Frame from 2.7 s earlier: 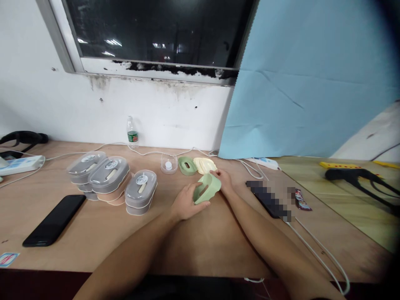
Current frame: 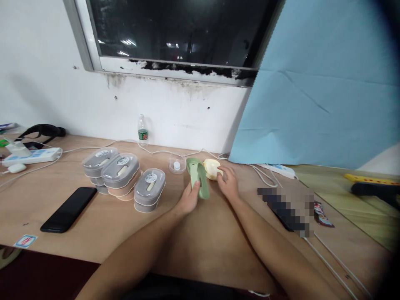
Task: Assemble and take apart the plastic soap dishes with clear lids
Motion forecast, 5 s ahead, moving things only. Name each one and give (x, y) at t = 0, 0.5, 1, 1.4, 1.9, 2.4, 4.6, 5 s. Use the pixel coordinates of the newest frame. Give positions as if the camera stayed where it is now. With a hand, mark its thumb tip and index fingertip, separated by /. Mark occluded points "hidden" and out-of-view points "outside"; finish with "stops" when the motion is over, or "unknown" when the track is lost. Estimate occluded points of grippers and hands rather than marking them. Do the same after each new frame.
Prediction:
green slotted soap tray: (199, 179) (193, 174) (197, 161) (195, 163) stops
clear plastic lid: (150, 181) (150, 181) (150, 181) (150, 181) (150, 181) (150, 181) (204, 179) (200, 181)
grey slotted soap tray: (149, 189) (149, 189) (149, 189) (149, 189) (149, 189) (149, 189) (203, 186) (200, 190)
left hand: (197, 181)/(201, 178) (181, 173)/(193, 174) (190, 175)/(196, 177) (192, 176)/(198, 179) (195, 177)/(199, 181) (214, 204)/(213, 198) (189, 174)/(199, 176) (198, 183)/(194, 172)
right hand: (218, 175)/(216, 170) (197, 192)/(194, 189) (200, 172)/(197, 170) (200, 172)/(196, 170) (200, 172)/(198, 170) (200, 173)/(199, 168) (200, 197)/(207, 175) (196, 201)/(200, 178)

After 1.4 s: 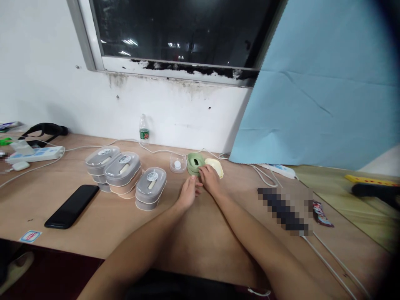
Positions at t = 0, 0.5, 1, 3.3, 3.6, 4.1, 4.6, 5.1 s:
clear plastic lid: (151, 179) (151, 179) (151, 179) (205, 178) (201, 180) (200, 182) (189, 171) (179, 162)
grey slotted soap tray: (150, 187) (150, 187) (150, 187) (203, 185) (201, 188) (201, 188) (200, 187) (197, 189)
left hand: (192, 175)/(198, 178) (195, 176)/(200, 180) (215, 203)/(213, 197) (190, 173)/(200, 175) (199, 182)/(195, 171) (206, 192)/(199, 174) unknown
right hand: (201, 171)/(197, 169) (201, 171)/(198, 169) (201, 172)/(199, 167) (201, 196)/(208, 174) (196, 199)/(200, 177) (197, 199)/(204, 174) (197, 197)/(204, 173) (195, 200)/(198, 179)

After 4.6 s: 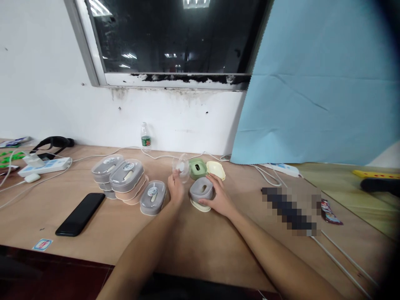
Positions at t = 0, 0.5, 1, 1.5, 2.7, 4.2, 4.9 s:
clear plastic lid: (191, 175) (181, 167) stops
grey slotted soap tray: (202, 190) (199, 192) (199, 192) (207, 184) (198, 153) (198, 165) (198, 165)
cream soap dish base: (201, 207) (203, 205) (203, 205) (203, 205) (203, 197) (229, 167) (216, 169)
clear plastic lid: (152, 194) (152, 194) (152, 194) (152, 194) (152, 194) (152, 194) (177, 190)
grey slotted soap tray: (152, 200) (152, 200) (152, 200) (152, 200) (152, 200) (152, 200) (179, 197)
right hand: (200, 200)/(206, 176) (198, 203)/(200, 182) (198, 203)/(200, 185) (213, 189)/(210, 179) (202, 166)/(201, 166) (240, 171)/(236, 174) (223, 171)/(224, 170)

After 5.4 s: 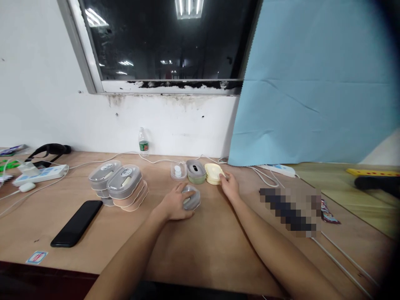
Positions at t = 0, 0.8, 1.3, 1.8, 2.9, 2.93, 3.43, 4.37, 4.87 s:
clear plastic lid: (189, 196) (166, 174) (179, 170) stops
grey slotted soap tray: (191, 201) (184, 201) (184, 201) (190, 200) (187, 186) (187, 186) (180, 181) (194, 165) (194, 165)
left hand: (193, 215)/(195, 193) (157, 174)/(160, 169) (175, 165)/(171, 166) (194, 211)/(188, 190) (188, 190)/(184, 180) (188, 190)/(184, 180) (176, 185)/(179, 178) (183, 189)/(188, 188) (182, 188)/(184, 189)
right hand: (221, 174)/(223, 173) (212, 180)/(211, 176) (211, 182)/(209, 180) (203, 188)/(199, 187) (222, 177)/(221, 181) (220, 177)/(220, 181) (189, 203)/(185, 195) (170, 179)/(169, 164) (120, 204)/(124, 167)

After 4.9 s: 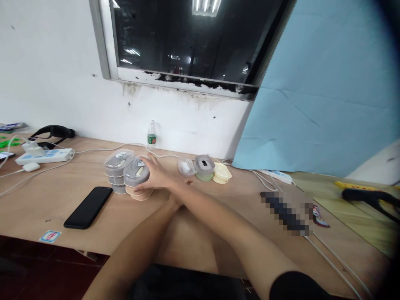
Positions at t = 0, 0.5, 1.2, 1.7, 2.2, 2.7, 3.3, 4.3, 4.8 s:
clear plastic lid: (136, 169) (196, 178) (200, 190) (196, 181) (192, 181) (189, 167) stops
grey slotted soap tray: (136, 175) (194, 183) (200, 197) (201, 196) (197, 199) (197, 199) (197, 199) (200, 182) (200, 181)
left hand: (192, 183)/(193, 184) (182, 173)/(184, 177) (205, 201)/(199, 181) (198, 186)/(193, 176) (180, 172)/(185, 178) (183, 171)/(181, 166) (197, 188)/(194, 179) (194, 179)/(194, 177) (191, 177)/(192, 187)
right hand: (135, 192)/(139, 157) (191, 197)/(200, 169) (199, 211)/(207, 179) (200, 211)/(211, 178) (203, 187)/(202, 179) unknown

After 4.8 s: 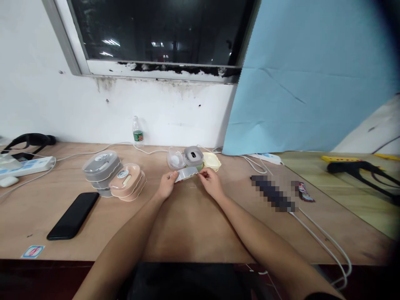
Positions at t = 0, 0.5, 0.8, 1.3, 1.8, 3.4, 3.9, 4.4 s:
grey slotted soap tray: (187, 173) (189, 177) (188, 171) (190, 174) (189, 177) (189, 152) stops
cream soap dish base: hidden hidden (196, 180) (221, 155) hidden (208, 160) stops
pink soap dish with clear lid: (126, 180) (126, 180) (126, 180) (126, 180) (126, 180) (126, 180) (122, 182) (179, 179)
left hand: (177, 171)/(180, 181) (182, 176)/(183, 186) (180, 173)/(178, 185) (182, 176)/(178, 186) (179, 173)/(177, 185) (185, 178)/(186, 181) unknown
right hand: (199, 174)/(199, 175) (202, 174)/(200, 171) (207, 172)/(203, 167) (224, 165)/(227, 163) unknown

